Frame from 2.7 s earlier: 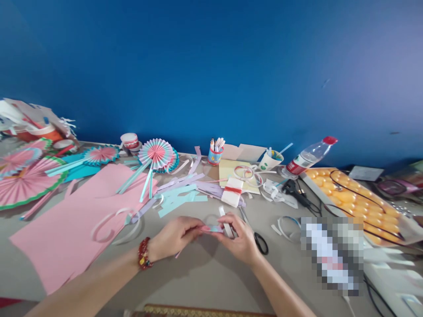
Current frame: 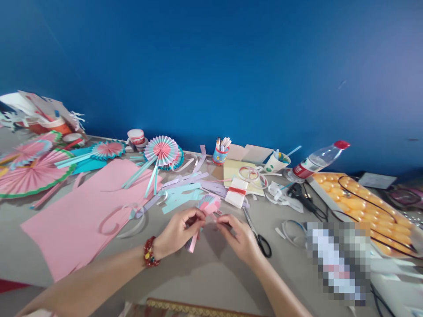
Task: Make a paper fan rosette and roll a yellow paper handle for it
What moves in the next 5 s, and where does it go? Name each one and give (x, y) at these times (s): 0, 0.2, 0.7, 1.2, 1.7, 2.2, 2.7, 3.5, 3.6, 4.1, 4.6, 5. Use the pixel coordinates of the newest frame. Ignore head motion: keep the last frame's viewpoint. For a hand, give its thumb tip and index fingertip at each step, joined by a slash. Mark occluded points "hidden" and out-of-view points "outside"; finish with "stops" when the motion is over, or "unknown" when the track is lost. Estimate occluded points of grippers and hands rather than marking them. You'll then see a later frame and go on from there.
left hand: (204, 221)/(203, 224) (201, 218)/(201, 217) (197, 228)/(209, 219) (197, 229)/(211, 219) (199, 230)/(210, 220) (198, 229)/(209, 218) (198, 230)/(211, 219) (196, 229)/(202, 229) (195, 229)/(202, 230) (194, 230)/(202, 231) (194, 230)/(200, 233) (194, 233)/(200, 236)
right hand: (221, 225)/(218, 225) (227, 227)/(223, 228) (218, 227)/(217, 228) (220, 223)/(217, 222) (217, 222)/(215, 220) (215, 217)/(216, 218) (215, 217)/(216, 217) (221, 223)/(213, 217) (222, 224)/(213, 217) (222, 225)/(215, 217) (220, 221)/(217, 219) (217, 219)/(221, 219)

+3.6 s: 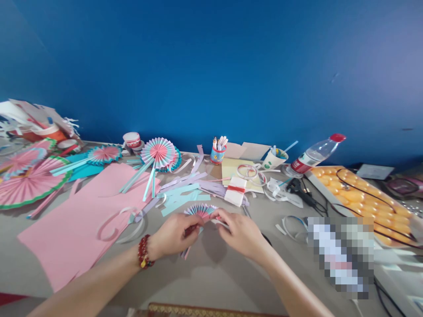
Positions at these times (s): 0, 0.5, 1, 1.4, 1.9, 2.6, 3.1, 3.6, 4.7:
pink, blue and lilac pleated paper fan: (199, 217) (198, 219) (198, 218) (200, 220) (200, 221) (201, 219) (201, 217) (196, 238) (193, 237)
thin white tape roll: (219, 223) (221, 222) (224, 222) (227, 218) (228, 218) (230, 219) (228, 219) (230, 218) (227, 207)
left hand: (195, 230)/(202, 230) (194, 231)/(202, 232) (195, 231)/(201, 234) (194, 234)/(200, 237) (192, 238)/(192, 241) (193, 236)/(195, 239) (205, 225)/(203, 213) (217, 216)/(217, 217) (216, 210)/(217, 212)
right hand: (222, 224)/(213, 217) (223, 225)/(215, 217) (220, 221)/(217, 219) (217, 219)/(221, 218) (218, 220)/(221, 220) (223, 219)/(222, 220) (222, 220)/(220, 221) (224, 218)/(223, 218) (223, 213)/(221, 219)

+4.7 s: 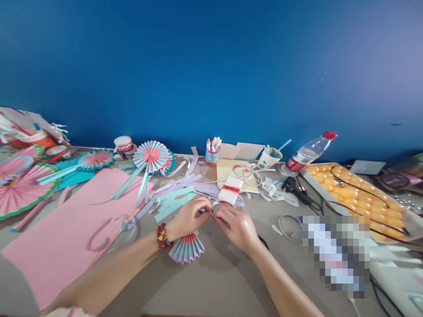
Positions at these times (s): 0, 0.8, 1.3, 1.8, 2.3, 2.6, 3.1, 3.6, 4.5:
pink, blue and lilac pleated paper fan: (187, 243) (186, 236) (184, 216) (202, 241) (211, 229) (218, 222) (218, 218) (217, 220) (217, 224)
thin white tape roll: (221, 210) (223, 207) (222, 208) hidden hidden hidden (215, 222) stops
left hand: (211, 213)/(212, 215) (217, 214)/(212, 216) (202, 190)/(200, 192) (218, 214)/(218, 217) (214, 210)/(216, 199) (220, 217)/(215, 222) (221, 218)/(218, 226) (224, 219)/(218, 229) (223, 221)/(218, 232)
right hand: (217, 216)/(216, 222) (221, 216)/(220, 218) (215, 217)/(209, 211) (208, 223)/(212, 210) (216, 216)/(218, 211) (222, 212)/(224, 209) (231, 205)/(227, 208) (232, 205)/(232, 215) (231, 206)/(235, 188)

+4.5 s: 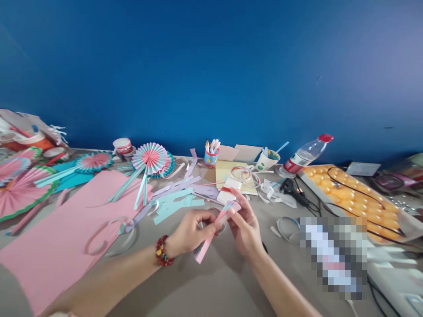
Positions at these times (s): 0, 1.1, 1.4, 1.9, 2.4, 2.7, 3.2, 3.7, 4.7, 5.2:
pink, blue and lilac pleated paper fan: (215, 226) (210, 210) (213, 209) (214, 208) (215, 208) (216, 209) (216, 208) (216, 208) (214, 209) (210, 204)
left hand: (222, 223)/(217, 235) (212, 213)/(206, 224) (209, 218)/(207, 225) (209, 220)/(207, 228) (211, 220)/(208, 229) (211, 221)/(210, 230) (212, 220)/(210, 229) (213, 220)/(210, 229) (213, 215)/(207, 225) (210, 207)/(208, 217)
right hand: (229, 208)/(233, 190) (221, 216)/(216, 213) (222, 218)/(215, 215) (221, 218)/(215, 217) (221, 217)/(217, 217) (223, 217)/(219, 218) (224, 217)/(219, 218) (223, 218)/(221, 221) (223, 217)/(220, 220) (266, 196)/(268, 202)

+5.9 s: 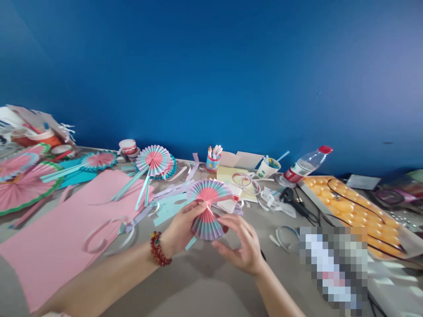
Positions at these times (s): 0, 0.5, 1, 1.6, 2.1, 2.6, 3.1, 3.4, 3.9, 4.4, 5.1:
pink, blue and lilac pleated paper fan: (208, 207) (205, 207) (212, 220) (220, 230) (223, 228) (223, 226) (223, 227) (223, 227) (220, 225) (222, 228) (225, 227)
left hand: (208, 203)/(208, 209) (206, 205)/(208, 208) (210, 218)/(216, 218) (213, 222)/(218, 226) (216, 225)/(220, 227) (216, 225)/(218, 228) (217, 227)/(216, 233) (217, 228)/(218, 234) (221, 234)/(220, 237) (223, 240)/(223, 239) (220, 236)/(224, 237)
right hand: (215, 242)/(218, 221) (206, 253)/(228, 212) (216, 244)/(224, 219) (235, 238)/(221, 232) unknown

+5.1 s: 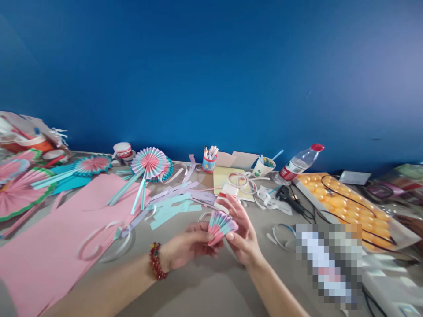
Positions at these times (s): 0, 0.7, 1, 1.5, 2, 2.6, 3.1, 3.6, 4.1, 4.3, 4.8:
pink, blue and lilac pleated paper fan: (221, 227) (220, 225) (218, 228) (215, 229) (210, 220) (214, 228) (214, 224) (215, 224) (213, 227) (212, 233) (213, 244)
left hand: (216, 236)/(221, 237) (214, 235)/(216, 246) (212, 234)/(210, 238) (212, 234)/(211, 232) (203, 215)/(204, 205) (209, 222)/(216, 214) (210, 219)/(212, 214) (209, 219)/(208, 219) (209, 222)/(209, 221) (212, 229)/(212, 227) (211, 243)/(213, 243)
right hand: (229, 233)/(228, 197) (220, 228)/(227, 202) (220, 234)/(227, 205) (224, 232)/(228, 208) (227, 240)/(231, 207) (236, 215)/(236, 201) (234, 213)/(231, 196) (237, 212)/(230, 200) (235, 216)/(234, 211) (233, 215)/(233, 210) (233, 212)/(228, 214)

